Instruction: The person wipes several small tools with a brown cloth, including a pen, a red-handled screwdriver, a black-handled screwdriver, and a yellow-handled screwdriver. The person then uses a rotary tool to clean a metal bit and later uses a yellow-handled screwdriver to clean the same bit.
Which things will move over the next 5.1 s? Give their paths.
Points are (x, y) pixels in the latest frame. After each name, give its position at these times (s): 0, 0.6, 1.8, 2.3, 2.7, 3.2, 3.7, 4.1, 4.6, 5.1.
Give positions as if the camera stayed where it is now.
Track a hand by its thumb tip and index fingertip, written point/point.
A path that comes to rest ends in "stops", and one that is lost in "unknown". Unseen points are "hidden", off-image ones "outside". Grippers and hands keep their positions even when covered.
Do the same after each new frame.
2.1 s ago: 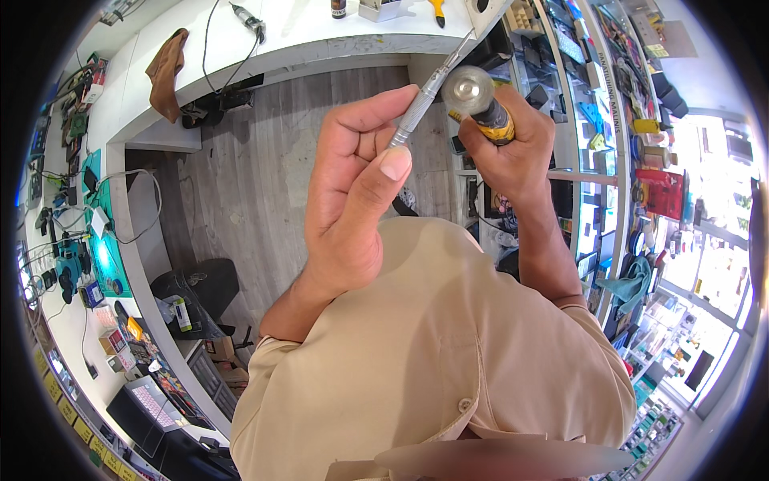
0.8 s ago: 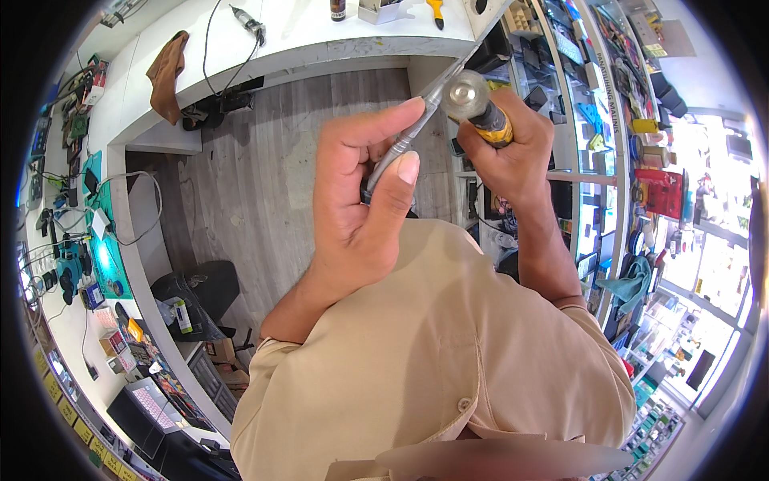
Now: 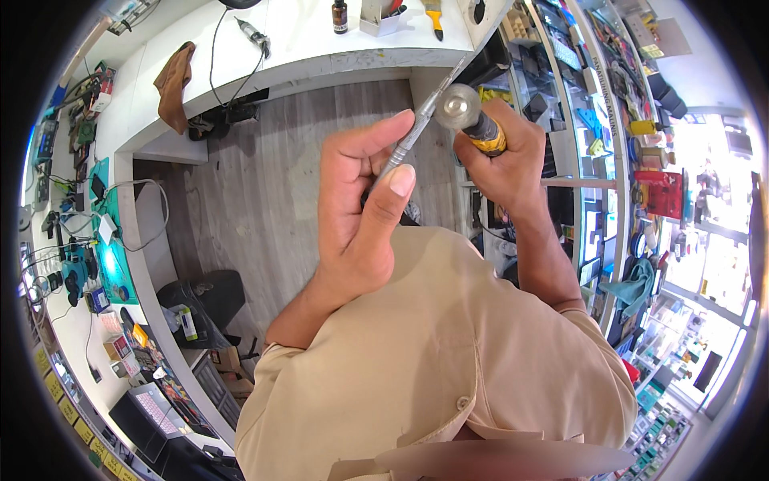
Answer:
left hand: (404, 172)/(396, 120) (404, 173)/(397, 118) (406, 175)/(397, 119) (409, 157)/(403, 125) (412, 167)/(397, 128) (412, 169)/(393, 129) (415, 169)/(398, 128) (418, 169)/(400, 129) (413, 173)/(396, 135) (414, 177)/(399, 140)

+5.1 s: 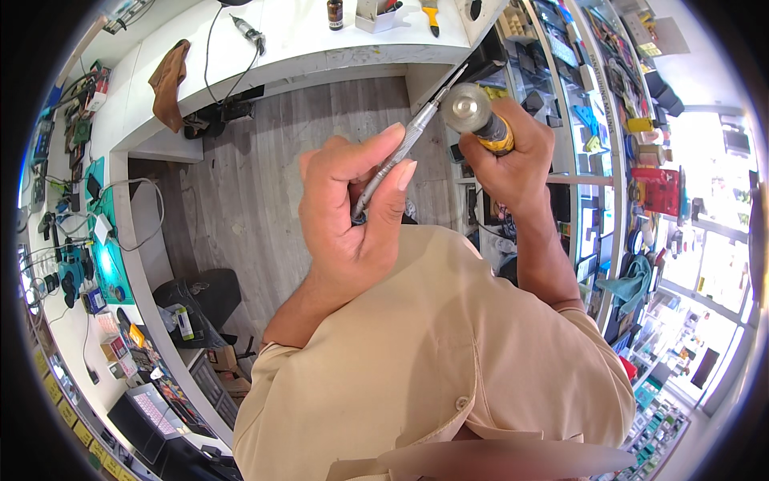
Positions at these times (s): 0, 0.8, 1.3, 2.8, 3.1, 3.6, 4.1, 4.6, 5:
silver precision screwdriver with blue cap: (405, 144) (411, 147) (409, 143) (414, 142) (410, 142) (403, 135) (404, 136) (428, 147) (401, 107)
yellow and black rotary tool: (494, 132) (497, 131) (498, 127) (503, 126) (498, 126) (506, 124) (490, 132) (525, 95) (525, 92)
left hand: (410, 173)/(394, 135) (413, 176)/(396, 137) (415, 171)/(400, 135) (413, 171)/(406, 136) (414, 172)/(398, 135) (405, 169)/(381, 131) (390, 166)/(388, 132) (425, 158)/(424, 130) (398, 115)/(399, 85)
right hand: (462, 136)/(473, 122) (462, 134)/(476, 120) (462, 130)/(475, 117) (468, 129)/(479, 117) (463, 129)/(475, 116) (469, 125)/(483, 114) (454, 132)/(469, 119) (495, 92)/(473, 107) (484, 101)/(474, 101)

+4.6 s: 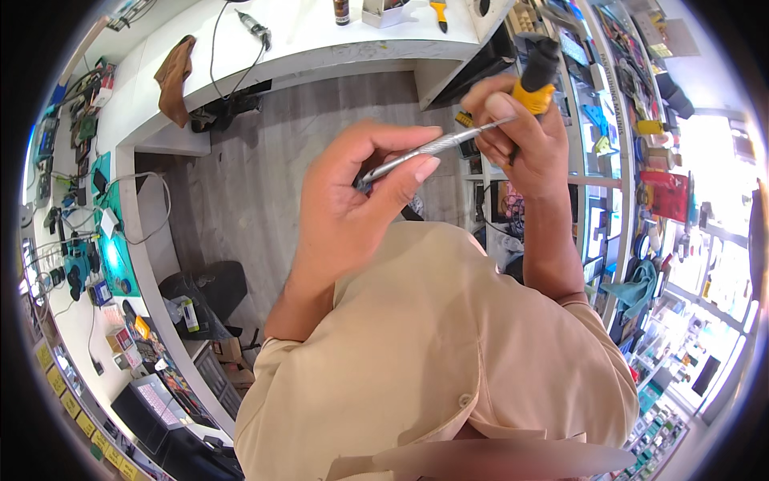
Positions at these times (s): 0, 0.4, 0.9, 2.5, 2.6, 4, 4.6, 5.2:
silver precision screwdriver with blue cap: (429, 149) (402, 108) (383, 93) (432, 104) (431, 106) (392, 93) (408, 92) (421, 98)
yellow and black rotary tool: (531, 96) (531, 93) (466, 126) (464, 130) (466, 129) (449, 103) (459, 98) (468, 107)
left hand: (426, 161)/(425, 131) (397, 117)/(400, 86) (365, 96)/(401, 97) (421, 105)/(446, 103) (421, 105)/(447, 102) (384, 66)/(389, 62) (391, 64)/(423, 68) (402, 62)/(438, 70)
right hand: (500, 92)/(477, 107) (489, 102)/(478, 102) (443, 134)/(455, 128) (425, 142)/(438, 139) (425, 141)/(439, 138) (394, 124)/(395, 125) (407, 118)/(416, 123) (421, 123)/(429, 128)

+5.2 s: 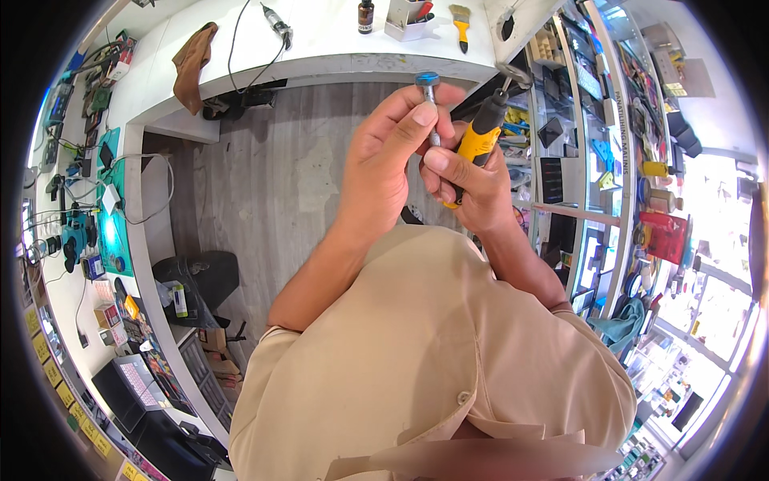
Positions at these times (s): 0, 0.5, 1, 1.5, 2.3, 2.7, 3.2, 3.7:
silver precision screwdriver with blue cap: (434, 129) (463, 134) (517, 142) (527, 135) (359, 85) (346, 79) (418, 69) (445, 82)
yellow and black rotary tool: (478, 142) (505, 149) (549, 155) (551, 156) (458, 100) (450, 97) (501, 98) (517, 107)
left hand: (420, 93)/(454, 103) (450, 102)/(477, 117) (512, 114)/(526, 102) (544, 126)/(526, 89) (355, 54)/(397, 46) (339, 50)/(389, 39) (419, 37)/(454, 41) (449, 50)/(478, 51)
right hand: (430, 153)/(438, 158) (458, 159)/(465, 170) (507, 166)/(513, 174) (522, 148)/(532, 154) (423, 95)/(441, 88) (413, 88)/(434, 87) (463, 87)/(486, 83) (479, 93)/(501, 92)

